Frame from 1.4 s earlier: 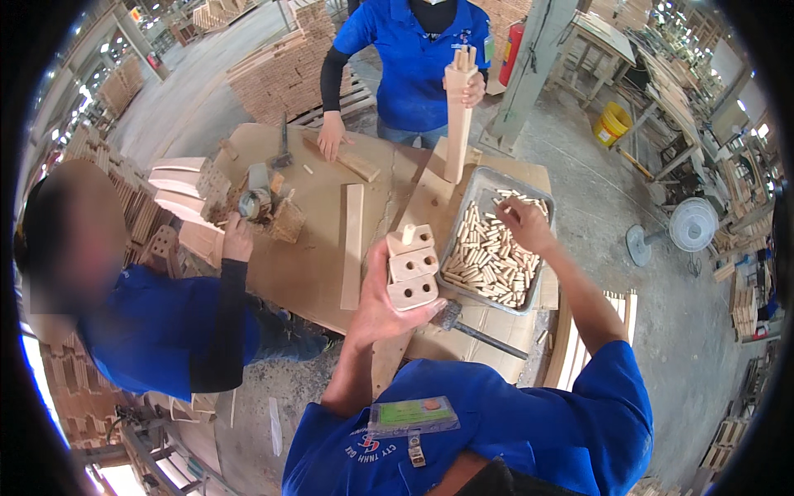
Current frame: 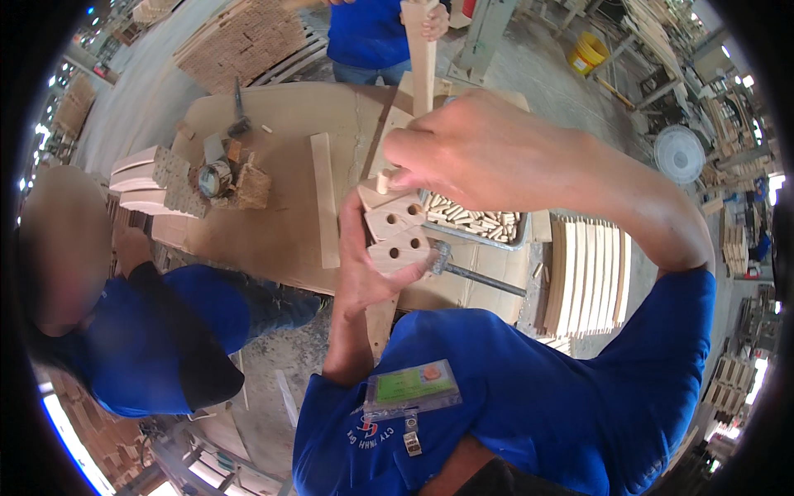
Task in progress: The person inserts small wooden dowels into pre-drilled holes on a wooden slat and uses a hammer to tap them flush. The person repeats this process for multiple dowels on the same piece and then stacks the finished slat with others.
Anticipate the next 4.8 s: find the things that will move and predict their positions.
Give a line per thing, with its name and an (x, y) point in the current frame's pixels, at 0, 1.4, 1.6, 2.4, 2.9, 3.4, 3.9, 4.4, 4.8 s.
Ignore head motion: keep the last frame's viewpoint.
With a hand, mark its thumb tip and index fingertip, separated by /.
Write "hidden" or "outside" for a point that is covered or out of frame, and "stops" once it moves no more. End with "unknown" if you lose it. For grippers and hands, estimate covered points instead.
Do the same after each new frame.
bundle of three drilled wooden slats: (395, 232) (374, 214) (375, 212) (403, 216) (381, 226) (389, 221) (401, 209) (405, 216) (391, 221)
small wooden dowel: (402, 174) (376, 157) (376, 150) (412, 152) (382, 165) (393, 158) (408, 147) (390, 151) (376, 154)
small wooden dowel: hidden hidden (442, 165) (412, 188) (399, 192) (409, 187) hidden hidden hidden
small wooden dowel: hidden hidden hidden hidden hidden hidden (403, 188) (393, 203) (371, 202)
left hand: (433, 256)/(381, 185) (416, 242)/(354, 177) (419, 235)/(354, 173) (434, 239)/(375, 177) (425, 245)/(353, 186) (429, 244)/(362, 182) (437, 232)/(373, 169) (441, 236)/(373, 174) (430, 235)/(361, 178)
right hand: (408, 184)/(421, 160) (464, 168)/(463, 165) (454, 168)/(442, 159) (416, 197)/(428, 174) (449, 140)/(450, 142) (474, 172)/(474, 164) (443, 185)/(420, 170) (420, 194)/(407, 189) (392, 201)/(398, 189)

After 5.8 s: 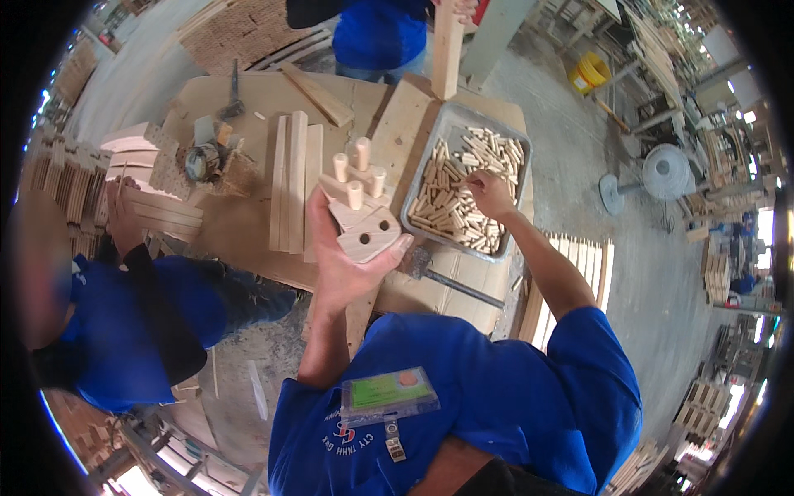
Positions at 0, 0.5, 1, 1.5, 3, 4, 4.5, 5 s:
bundle of three drilled wooden slats: (360, 218) (374, 209) (378, 207) (353, 216) (370, 211) (358, 218) (350, 215) (340, 216)
small wooden dowel: (362, 153) (380, 141) (389, 139) (347, 156) (374, 149) (360, 160) hidden hidden
small wooden dowel: (376, 181) (400, 163) (383, 171) (367, 178) (393, 173) (378, 185) hidden hidden
small wooden dowel: (355, 195) (382, 175) (391, 175) (348, 194) (376, 185) (360, 199) hidden hidden
small wooden dowel: (466, 185) (386, 229) (393, 226) (363, 227) (391, 218) (373, 231) hidden hidden
small wooden dowel: hidden hidden hidden hidden hidden (390, 219) (373, 206) hidden
left hand: (404, 237)/(336, 180) (417, 226)/(350, 164) (420, 226)/(350, 166) (398, 229)/(323, 179) (413, 232)/(343, 172) (401, 236)/(339, 181) (395, 232)/(327, 178) (376, 217)/(304, 180)
right hand: (469, 184)/(469, 181) (427, 228)/(406, 217) (421, 219)/(412, 202) (443, 208)/(447, 193) (436, 218)/(425, 203) (388, 233)/(384, 218) (385, 241)/(378, 200) (344, 274)/(346, 165)

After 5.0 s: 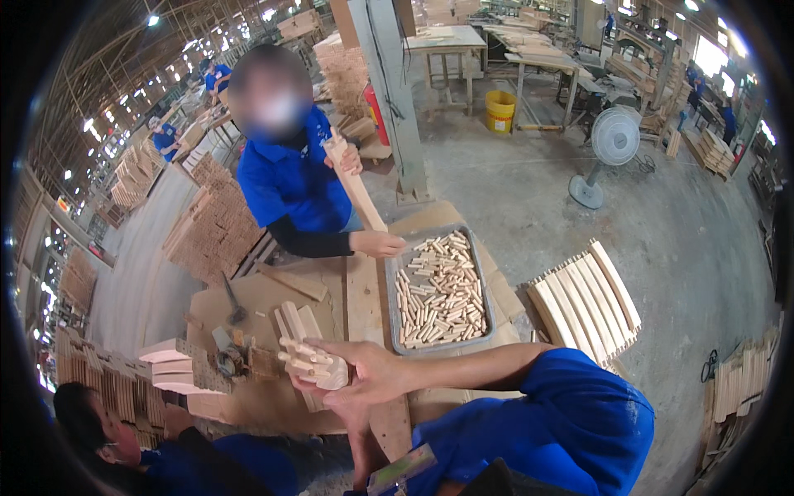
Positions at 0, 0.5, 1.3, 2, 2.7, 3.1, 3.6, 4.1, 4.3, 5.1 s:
bundle of three drilled wooden slats: (323, 370) (326, 374) (330, 375) (331, 367) (341, 359) (338, 359) (338, 358) (340, 359) (341, 360) (328, 357)
dark mallet: hidden hidden (430, 376) (438, 348) (360, 218) (383, 180) (355, 200) (356, 247) (366, 323) (366, 282)
small wooden dowel: hidden hidden hidden hidden (337, 341) (336, 342) (333, 343) (337, 341) (338, 343) (313, 338)
small wooden dowel: hidden hidden hidden hidden (359, 349) (357, 351) (354, 352) (359, 351) (360, 353) (336, 356)
small wooden dowel: hidden hidden hidden hidden (360, 336) (359, 338) (356, 340) (361, 340) (363, 343) (345, 346)
left hand: (354, 360)/(296, 354) (342, 357)/(284, 347) (344, 370)/(296, 353) (360, 365)/(303, 359) (369, 355)/(312, 351) (368, 355)/(313, 350) (368, 355)/(310, 347) (369, 356)/(310, 351) (373, 357)/(311, 350) (363, 373)/(311, 339)
right hand: (330, 404)/(305, 339) (331, 403)/(308, 337) (458, 382)/(449, 374) (446, 362)/(448, 363) (360, 295)/(369, 294) (384, 271)/(378, 270) (361, 295)/(347, 264) (366, 313)/(349, 297) (378, 352)/(368, 332) (376, 328)/(388, 316)

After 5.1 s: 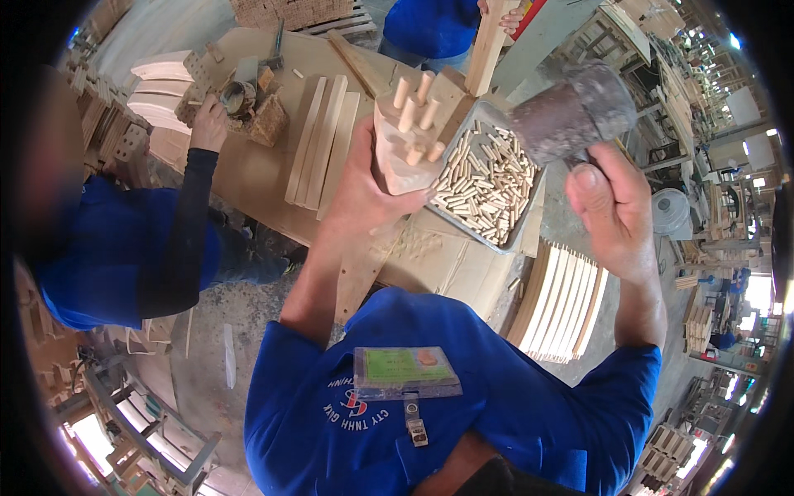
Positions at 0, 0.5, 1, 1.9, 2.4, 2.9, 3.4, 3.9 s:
bundle of three drilled wooden slats: (404, 149) (413, 153) (404, 164) (402, 162) (403, 161) (414, 161) (417, 158) (423, 156)
dark mallet: (576, 120) (515, 156) (529, 72) (701, 33) hidden hidden hidden hidden
small wooden dowel: (424, 87) (436, 99) (428, 115) (425, 123) (423, 119) (432, 120) (433, 116) (438, 113)
small wooden dowel: (429, 114) (433, 123) (433, 141) (428, 144) (430, 139) (443, 141) stops
small wooden dowel: (407, 117) (412, 123) (411, 136) (408, 136) (410, 131) (423, 134) stops
small wooden dowel: (416, 154) (411, 159) (397, 166) (392, 164) (394, 161) (409, 158) (411, 155) (418, 152)
small wooden dowel: (435, 151) (430, 160) (415, 175) (411, 174) (413, 170) (428, 166) (430, 164) (437, 159)
left hand: (433, 194)/(397, 116) (429, 199)/(409, 113) (414, 212)/(423, 125) (408, 216)/(417, 127) (411, 211)/(416, 124) (419, 209)/(426, 126) (422, 206)/(423, 120) (424, 210)/(425, 115)
right hand: (578, 168)/(567, 165) (523, 192)/(523, 188) (537, 121)/(549, 114) (647, 73)/(631, 54) (674, 71)/(654, 29) unknown

